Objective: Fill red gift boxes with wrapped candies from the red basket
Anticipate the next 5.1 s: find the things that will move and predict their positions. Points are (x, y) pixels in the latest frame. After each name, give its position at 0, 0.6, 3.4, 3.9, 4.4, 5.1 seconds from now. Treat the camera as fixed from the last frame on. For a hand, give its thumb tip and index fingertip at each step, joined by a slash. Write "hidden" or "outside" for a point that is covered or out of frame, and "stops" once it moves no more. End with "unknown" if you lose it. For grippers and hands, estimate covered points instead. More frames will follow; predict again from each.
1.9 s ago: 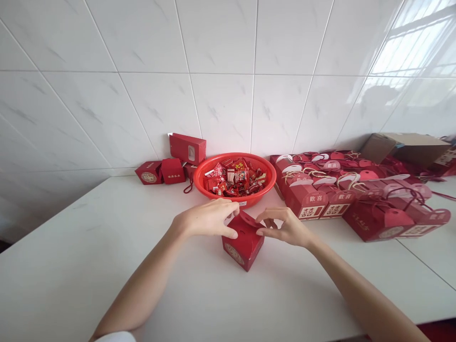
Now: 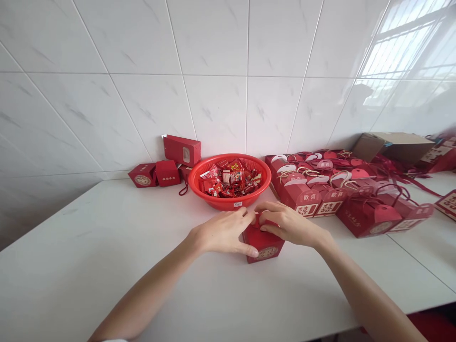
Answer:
small red gift box with round emblem: (167, 173) (167, 173) (167, 173) (164, 172) (168, 181) (195, 231)
long red gift box: (182, 150) (182, 150) (182, 150) (182, 150) (180, 154) (167, 166)
left hand: (261, 255)/(255, 224) (272, 275)/(267, 242) (222, 183)/(225, 183) (167, 164)/(168, 158) (152, 163)/(157, 166) (174, 204)/(172, 215)
right hand: (262, 224)/(259, 230) (265, 250)/(267, 230) (250, 287)/(235, 277) unknown

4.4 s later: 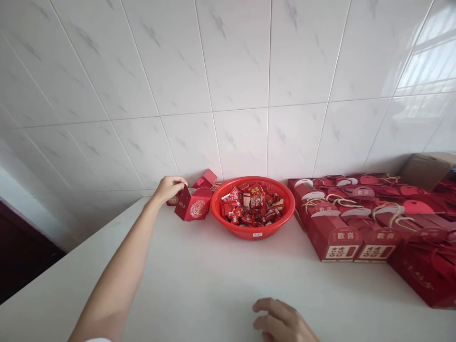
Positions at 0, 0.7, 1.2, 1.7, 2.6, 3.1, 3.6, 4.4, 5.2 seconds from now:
small red gift box with round emblem: (193, 204) (213, 264) (254, 266) (248, 280) (252, 279) (254, 271) stops
long red gift box: (205, 180) (194, 189) stops
bunch of red wrapped candies: hidden hidden hidden hidden hidden hidden hidden (269, 195) (279, 193)
left hand: (182, 187)/(185, 189) (196, 233)/(193, 245) (239, 248)/(233, 257) unknown

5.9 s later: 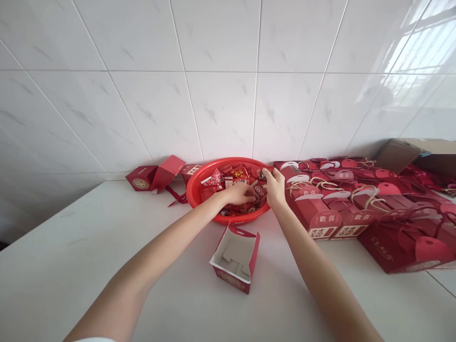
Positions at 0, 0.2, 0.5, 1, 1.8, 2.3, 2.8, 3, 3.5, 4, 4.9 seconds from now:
bunch of red wrapped candies: (264, 179) (270, 173) (270, 174) (270, 175) (272, 174) (272, 173) (268, 175) (267, 174) (256, 173) (248, 176) (253, 173)
left hand: (254, 199)/(255, 202) (256, 208)/(258, 207) (251, 212)/(260, 207) (244, 215)/(245, 212) (251, 189)/(256, 187) (226, 168)/(222, 168) (225, 185)/(222, 181) (226, 182)/(225, 177) (238, 169)/(239, 165) (243, 177)/(243, 173) (229, 203)/(234, 196)
right hand: (264, 168)/(263, 172) (274, 166)/(273, 170) (275, 167)/(274, 169) (272, 166)/(272, 171) (278, 168)/(276, 170) (277, 168)/(276, 170) (272, 167)/(269, 168) (270, 167)/(269, 169) (258, 166)/(258, 168) (251, 168)/(249, 171) (257, 165)/(259, 172)

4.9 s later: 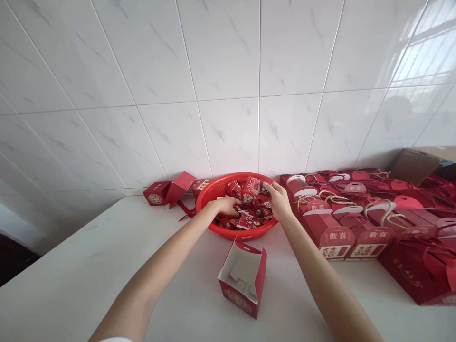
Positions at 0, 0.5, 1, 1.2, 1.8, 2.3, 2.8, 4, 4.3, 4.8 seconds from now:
left hand: (236, 217)/(241, 210) (238, 201)/(244, 196) (229, 198)/(239, 194) (233, 211)/(241, 211) (228, 216)/(238, 213) (238, 206)/(243, 199) (245, 188)/(247, 180) (229, 206)/(237, 210) (231, 206)/(236, 207) (243, 224)/(248, 212)
right hand: (261, 180)/(263, 186) (262, 180)/(263, 186) (263, 181)/(264, 185) (262, 181)/(264, 185) (263, 180)/(264, 186) (262, 181)/(264, 186) (261, 182)/(258, 185) (263, 181)/(263, 185) (262, 182)/(264, 184) (265, 174)/(264, 177)

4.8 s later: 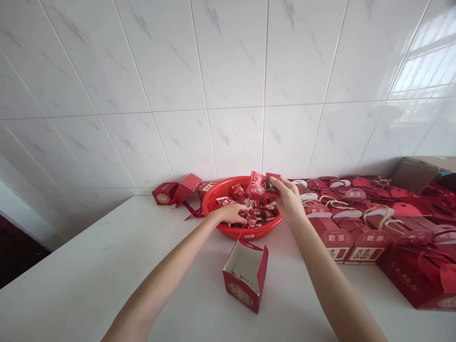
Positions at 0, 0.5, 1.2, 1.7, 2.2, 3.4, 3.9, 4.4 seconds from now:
bunch of red wrapped candies: (264, 186) (267, 184) (264, 190) (252, 206) (230, 263) (245, 268) (246, 269) (248, 275)
small red wrapped candy: (244, 217) (247, 212) (237, 279) (237, 279) hidden hidden hidden hidden
left hand: (246, 224)/(251, 213) (246, 206)/(250, 204) (241, 248)/(246, 253) (235, 266)/(243, 244) (227, 274)/(237, 263) (231, 294)/(252, 239) (231, 297)/(254, 241) (231, 298)/(252, 236)
right hand: (269, 176)/(268, 179) (275, 175)/(271, 176) (270, 179)/(266, 181) (259, 194)/(254, 197) (230, 253)/(235, 257) (253, 248)/(251, 256) (256, 246)/(248, 252) (259, 277)/(266, 275)

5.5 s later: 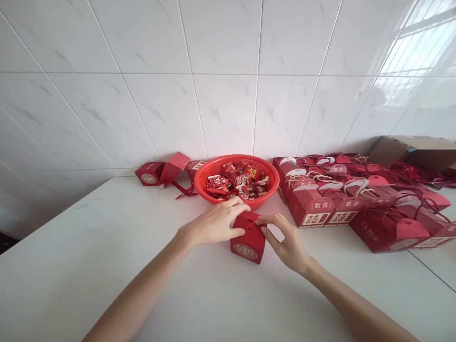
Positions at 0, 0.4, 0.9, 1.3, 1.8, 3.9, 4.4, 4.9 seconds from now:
small red gift box with round emblem: (248, 238) (249, 239) (253, 241) (253, 244) (261, 238) hidden hidden hidden
left hand: (244, 230)/(251, 215) (246, 232)/(250, 228) (251, 236)/(248, 232) (252, 235)/(248, 231) (264, 239)/(261, 231) (257, 251)/(261, 246) (195, 168)/(194, 173) unknown
right hand: (264, 227)/(258, 224) (254, 240)/(256, 218) (257, 244)/(253, 223) (251, 250)/(250, 232) (258, 252)/(256, 230) unknown

